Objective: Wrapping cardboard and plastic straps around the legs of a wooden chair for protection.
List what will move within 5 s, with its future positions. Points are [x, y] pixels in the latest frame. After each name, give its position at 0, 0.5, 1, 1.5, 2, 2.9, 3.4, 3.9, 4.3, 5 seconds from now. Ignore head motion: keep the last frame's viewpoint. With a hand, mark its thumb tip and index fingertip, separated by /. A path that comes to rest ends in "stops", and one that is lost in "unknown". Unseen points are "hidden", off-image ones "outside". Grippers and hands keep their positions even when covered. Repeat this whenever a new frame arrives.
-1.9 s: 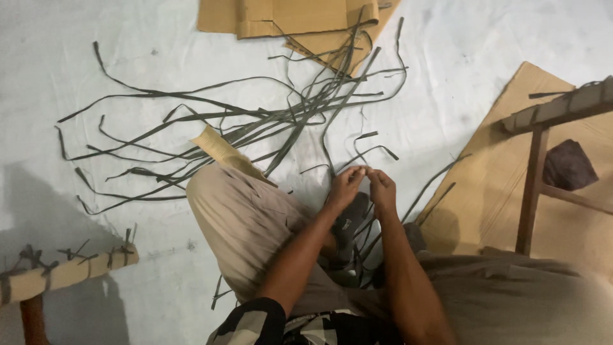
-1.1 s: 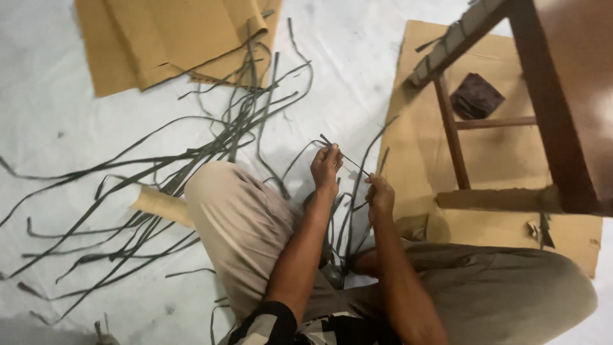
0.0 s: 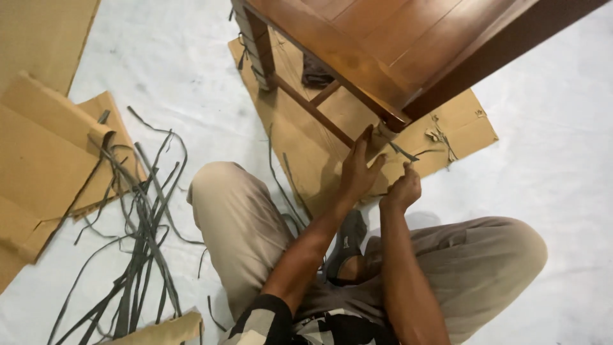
short black plastic strap: [410, 163] [406, 175] [405, 176] [377, 127] [378, 139] [374, 147] [372, 148] [374, 148] stops
left hand: [385, 156]/[372, 127] [386, 158]/[380, 129] [379, 120]/[381, 118] [360, 132]/[361, 133] [370, 145]/[371, 146] [375, 156]/[370, 155] [371, 162]/[369, 158] [371, 165]/[373, 156] [374, 162]/[374, 157] [377, 156]/[373, 154]
right hand: [409, 162]/[406, 170] [404, 131]/[401, 144] [402, 128]/[397, 142] [406, 137]/[402, 140] [397, 149]/[392, 151] [379, 149]/[377, 155] [377, 147]/[382, 154] [376, 149]/[373, 157] [380, 154]/[378, 155] [384, 159]/[380, 152]

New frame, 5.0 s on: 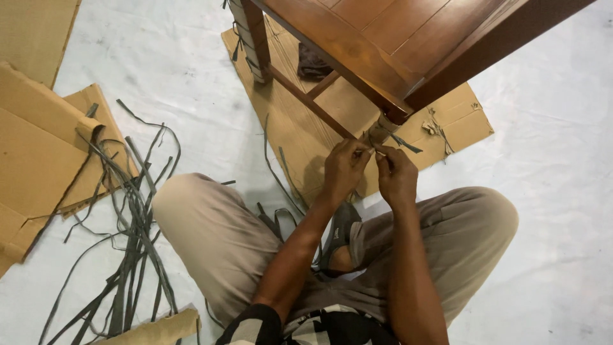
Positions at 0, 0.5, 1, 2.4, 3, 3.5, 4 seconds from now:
left hand: [372, 153]/[368, 151] [356, 138]/[367, 144] [372, 147]/[371, 145] [367, 151]/[367, 150] [363, 152]/[367, 148] [363, 154]/[373, 150] [364, 157]/[377, 142]
right hand: [379, 156]/[375, 149] [378, 151]/[378, 151] [381, 153]/[385, 150] [391, 147]/[396, 150] [391, 143]/[394, 145] stops

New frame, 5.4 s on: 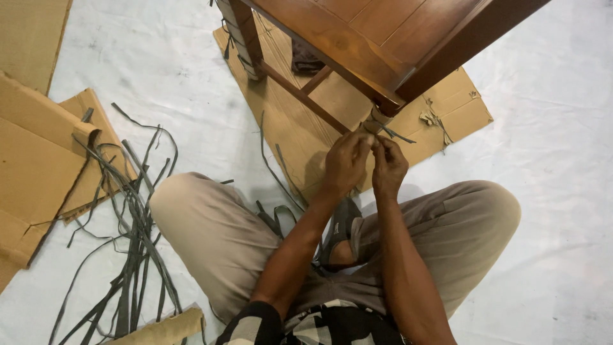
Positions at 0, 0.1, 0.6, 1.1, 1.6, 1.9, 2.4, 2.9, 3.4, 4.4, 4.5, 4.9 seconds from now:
left hand: [371, 141]/[373, 141] [366, 135]/[371, 137] [375, 140]/[372, 139] [373, 141]/[374, 138] [372, 144]/[377, 142] [377, 148]/[381, 146] [372, 143]/[375, 137] [370, 137]/[372, 134] [368, 139]/[370, 134] [333, 177]/[331, 175] [326, 177]/[325, 176] [293, 187]/[295, 187]
right hand: [376, 142]/[375, 138] [377, 143]/[376, 138] [380, 146]/[376, 143] [381, 141]/[384, 138] [378, 148]/[378, 144] [378, 147]/[380, 141] [378, 146]/[378, 140] [381, 145]/[386, 140] [386, 148]/[393, 144] [345, 163]/[343, 168] [337, 166]/[335, 171] [299, 179]/[300, 185]

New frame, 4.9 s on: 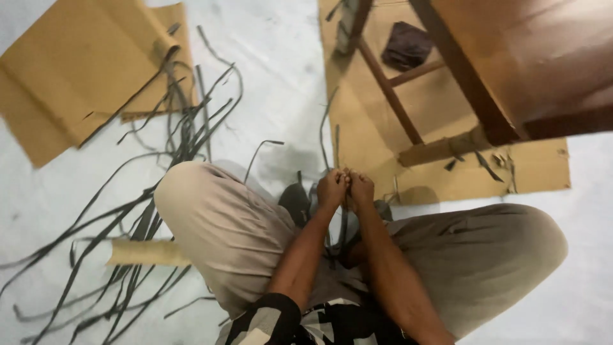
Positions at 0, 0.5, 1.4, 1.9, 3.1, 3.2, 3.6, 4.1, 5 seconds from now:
thin black plastic strap: hidden hidden [215, 195] [211, 208] [290, 159] [306, 158] [376, 166] [431, 191] [438, 153]
left hand: [344, 177]/[344, 177] [284, 180]/[286, 180] [223, 198]/[221, 195] [229, 207]/[226, 208] [279, 152]/[281, 153] [293, 148]/[295, 151] [376, 166]/[374, 163] [405, 165]/[405, 161] [433, 153]/[432, 152]
right hand: [351, 171]/[349, 177] [292, 173]/[291, 180] [250, 198]/[252, 200] [250, 197]/[251, 200] [304, 167]/[304, 173] [320, 167]/[320, 174] [382, 175]/[379, 182] [441, 212]/[437, 219] [459, 164]/[459, 173]

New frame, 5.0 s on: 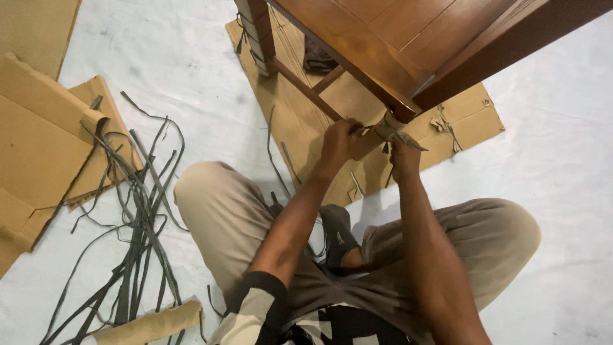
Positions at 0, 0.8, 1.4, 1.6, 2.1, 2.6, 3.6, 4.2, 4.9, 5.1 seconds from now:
thin black plastic strap: [369, 128] [369, 150] [374, 151] [372, 152] [369, 156] [370, 148] stops
left hand: [363, 130]/[363, 130] [367, 149]/[366, 146] [371, 153]/[371, 147] [371, 153]/[372, 146] [368, 152]/[369, 150] [365, 154]/[368, 151] [365, 158]/[367, 154] [366, 144]/[363, 145] [360, 131]/[366, 142] [354, 131]/[366, 143]
right hand: [390, 132]/[393, 140] [374, 150]/[372, 153] [373, 154]/[370, 158] [372, 156]/[369, 159] [368, 161]/[363, 165] [372, 150]/[373, 147] stops

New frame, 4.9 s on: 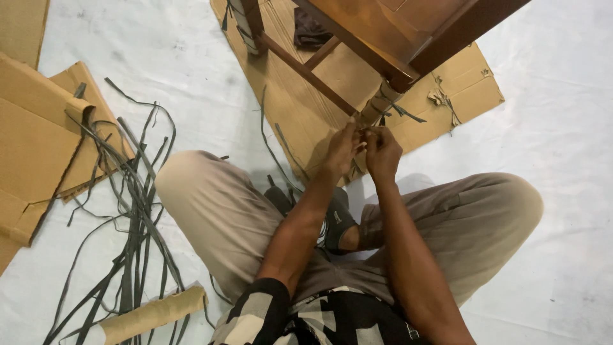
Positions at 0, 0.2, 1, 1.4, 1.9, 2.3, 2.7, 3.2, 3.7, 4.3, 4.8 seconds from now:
left hand: [356, 115]/[363, 127] [349, 115]/[363, 127] [358, 137]/[357, 135] [354, 130]/[352, 129] [357, 136]/[357, 135] [368, 143]/[370, 139] [366, 141]/[369, 138] [363, 142]/[366, 139] [361, 138]/[363, 134] [367, 126]/[367, 130] [367, 130]/[368, 132]
right hand: [370, 134]/[370, 133] [370, 135]/[372, 133] [377, 135]/[381, 135] [387, 128]/[390, 131] [384, 133]/[386, 130] [365, 145]/[366, 145] [371, 134]/[370, 136] [372, 136]/[371, 133] [372, 136]/[369, 130] [372, 134]/[371, 132] [375, 132]/[374, 132]

